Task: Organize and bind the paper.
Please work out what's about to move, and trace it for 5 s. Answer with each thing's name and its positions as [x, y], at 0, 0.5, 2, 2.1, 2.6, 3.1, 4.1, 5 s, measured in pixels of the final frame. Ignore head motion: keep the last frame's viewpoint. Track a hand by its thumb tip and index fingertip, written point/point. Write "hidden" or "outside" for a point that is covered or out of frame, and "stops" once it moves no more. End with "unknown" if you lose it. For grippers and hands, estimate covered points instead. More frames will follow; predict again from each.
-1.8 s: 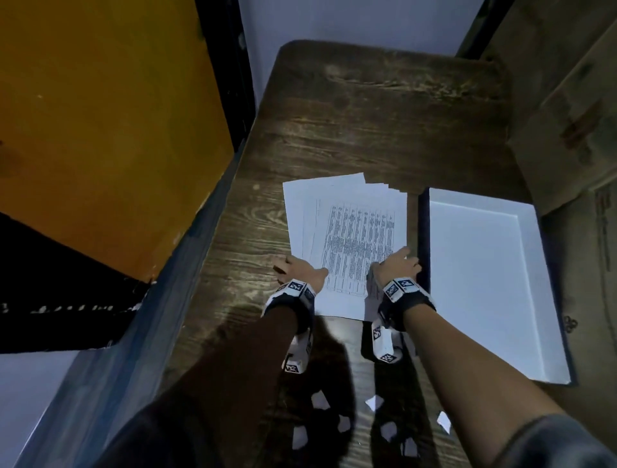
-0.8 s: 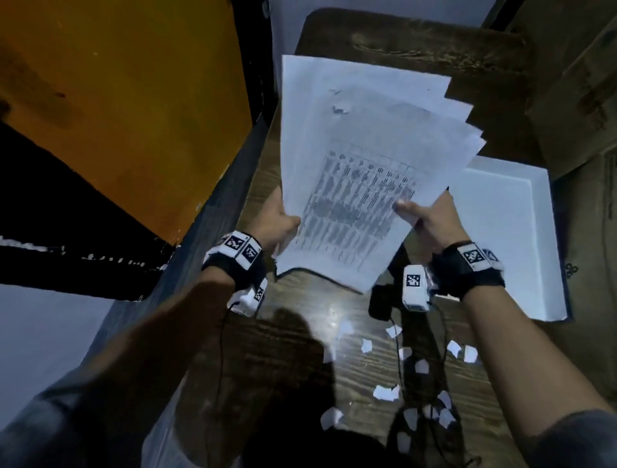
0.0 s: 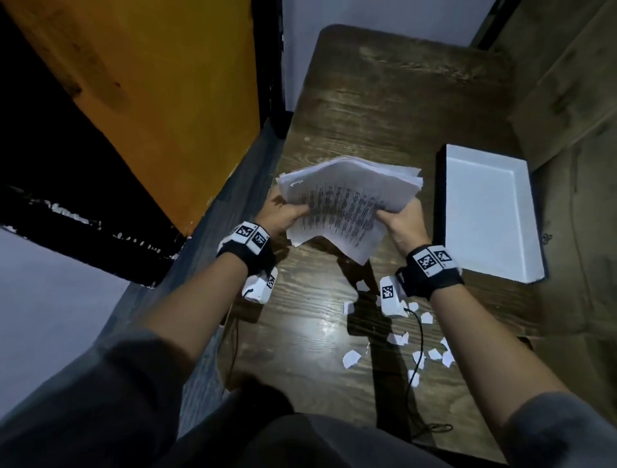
stack of printed paper sheets: [347, 205] [341, 185] [330, 217] [330, 223] [338, 182] [340, 180] [336, 174] [313, 231]
left hand: [310, 209]/[311, 187] [312, 178]/[319, 175] [272, 228]/[265, 219] [272, 233]/[265, 226] [300, 166]/[294, 155] [294, 163]/[260, 107] [289, 174]/[285, 163] [293, 222]/[292, 205]
right hand: [375, 214]/[379, 193] [367, 168]/[360, 161] [386, 224]/[389, 215] [383, 228]/[389, 221] [385, 200]/[403, 161] [375, 171]/[376, 156] [374, 174]/[376, 161] [343, 244]/[342, 227]

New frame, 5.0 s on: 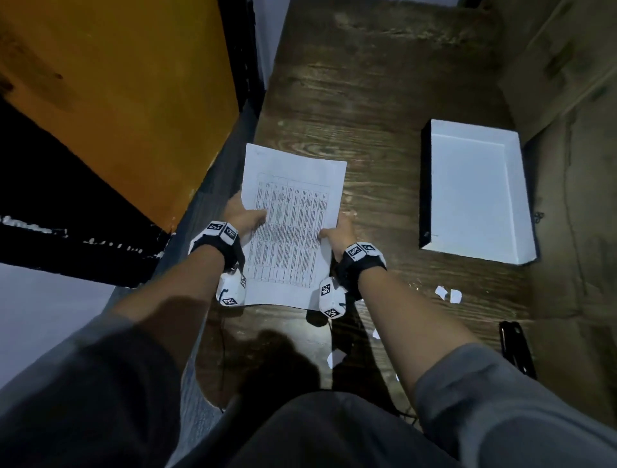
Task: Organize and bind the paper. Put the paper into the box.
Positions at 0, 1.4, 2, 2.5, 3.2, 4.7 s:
stack of printed paper sheets: [289, 228] [312, 222] [300, 225] [301, 234] [312, 210] [435, 140]
black stapler: [516, 347] [394, 190] [362, 138] [358, 138] [421, 181] hidden
left hand: [265, 220]/[264, 201] [295, 211]/[289, 187] [289, 211]/[288, 183] [299, 207]/[298, 184] [293, 202]/[286, 183] [402, 135]/[412, 99]
right hand: [322, 239]/[321, 220] [378, 173]/[389, 177] [360, 120]/[371, 122] [358, 113]/[357, 124] [408, 197]/[417, 178] [427, 219]/[428, 206]

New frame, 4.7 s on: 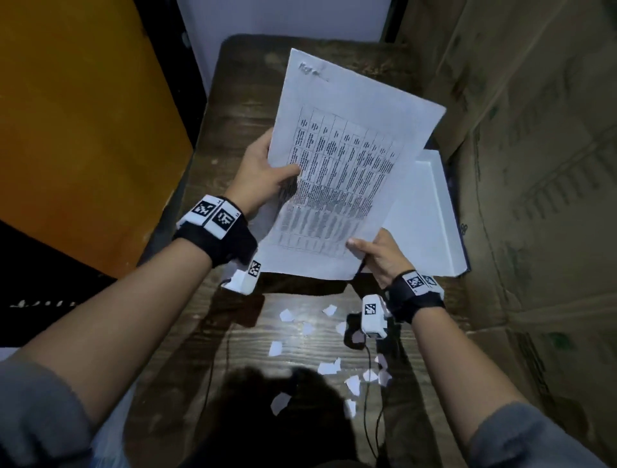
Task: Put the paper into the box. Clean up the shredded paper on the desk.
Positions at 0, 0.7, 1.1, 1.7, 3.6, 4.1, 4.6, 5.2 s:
stack of printed paper sheets: [337, 172] [403, 207] [403, 206] [395, 211] stops
small grey waste bin: hidden hidden hidden [142, 341] hidden [129, 347] [126, 356] [130, 357]
bunch of white paper scraps: [333, 357] [333, 357] [333, 357] [333, 357] [333, 357] [342, 352] [324, 347] [319, 338]
left hand: [297, 173]/[300, 139] [384, 231]/[366, 214] [386, 232]/[364, 216] unknown
right hand: [348, 246]/[348, 233] [433, 229]/[438, 222] [424, 233]/[444, 219] unknown

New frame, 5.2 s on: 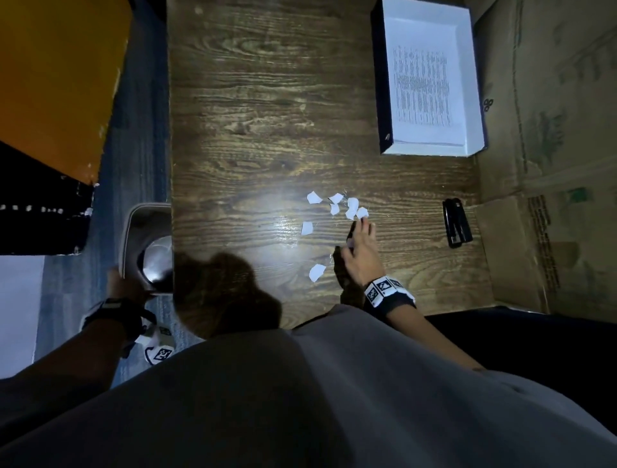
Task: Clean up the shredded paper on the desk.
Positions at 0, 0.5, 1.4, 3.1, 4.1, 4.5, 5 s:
bunch of white paper scraps: [339, 220] [343, 224] [331, 222] [325, 218] [325, 218] [312, 226] [319, 216]
left hand: [145, 276]/[132, 267] [146, 279]/[131, 276] [148, 271]/[135, 260] [145, 277]/[136, 271] [138, 273]/[139, 263] [139, 281]/[142, 268] [132, 268]/[130, 262]
right hand: [345, 245]/[361, 222] [374, 219]/[397, 212] [324, 257]/[336, 234] [425, 181]/[447, 177] [336, 178]/[343, 155] [289, 213]/[292, 184] [325, 231]/[348, 213]

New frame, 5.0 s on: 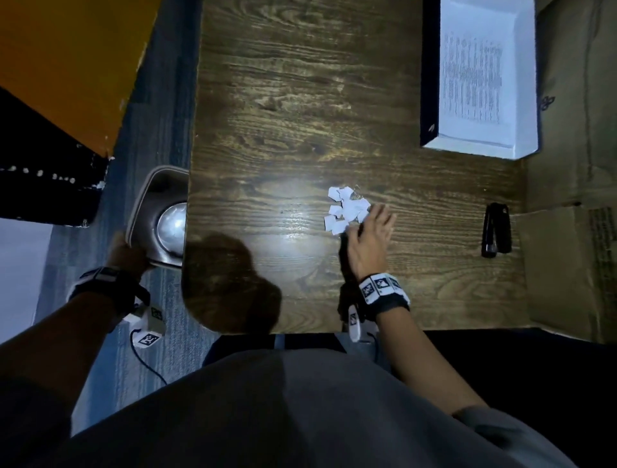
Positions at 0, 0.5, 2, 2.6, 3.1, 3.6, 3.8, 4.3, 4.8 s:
bunch of white paper scraps: [345, 209] [322, 195] [303, 202] [290, 219] [262, 221] [255, 220] [262, 222] [257, 224] [213, 213]
left hand: [140, 244]/[138, 238] [137, 258]/[138, 232] [132, 250]/[138, 234] [135, 250]/[129, 229] [141, 249]/[148, 236] [145, 247]/[148, 237] [140, 248]/[139, 231] [135, 251]/[139, 235] [139, 256]/[141, 243]
right hand: [353, 225]/[379, 209] [317, 206]/[337, 185] [306, 213]/[327, 187] [316, 212]/[338, 189] [300, 205]/[323, 181] [259, 206]/[273, 178] [305, 173]/[326, 152] [281, 227]/[302, 202] [211, 223]/[234, 195]

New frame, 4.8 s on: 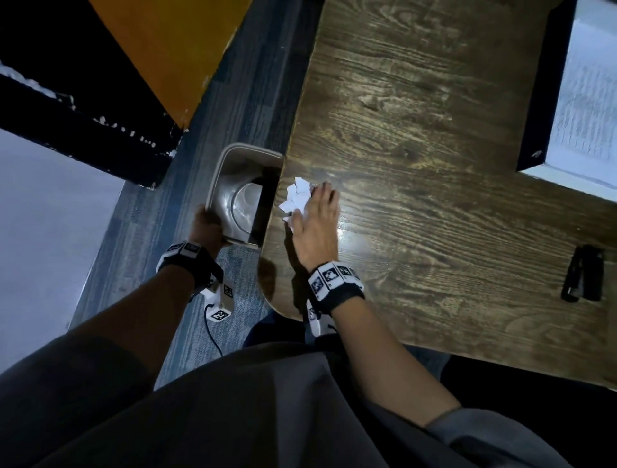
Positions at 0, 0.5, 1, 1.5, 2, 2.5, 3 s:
small grey waste bin: [245, 196] [243, 200] [245, 193] [245, 189] [244, 182] [241, 196] [239, 207]
bunch of white paper scraps: [296, 199] [280, 195] [246, 201] [248, 205] [243, 191] [244, 205] [242, 216]
left hand: [218, 226]/[222, 214] [214, 231]/[217, 214] [211, 233]/[221, 215] [216, 217]/[222, 211] [208, 225]/[211, 197] [210, 225]/[213, 202] [212, 230]/[221, 225]
right hand: [300, 209]/[325, 186] [269, 222]/[294, 194] [248, 223]/[240, 224] [324, 188]/[358, 175] [243, 224]/[232, 203] [279, 210]/[268, 205] [257, 243]/[289, 220]

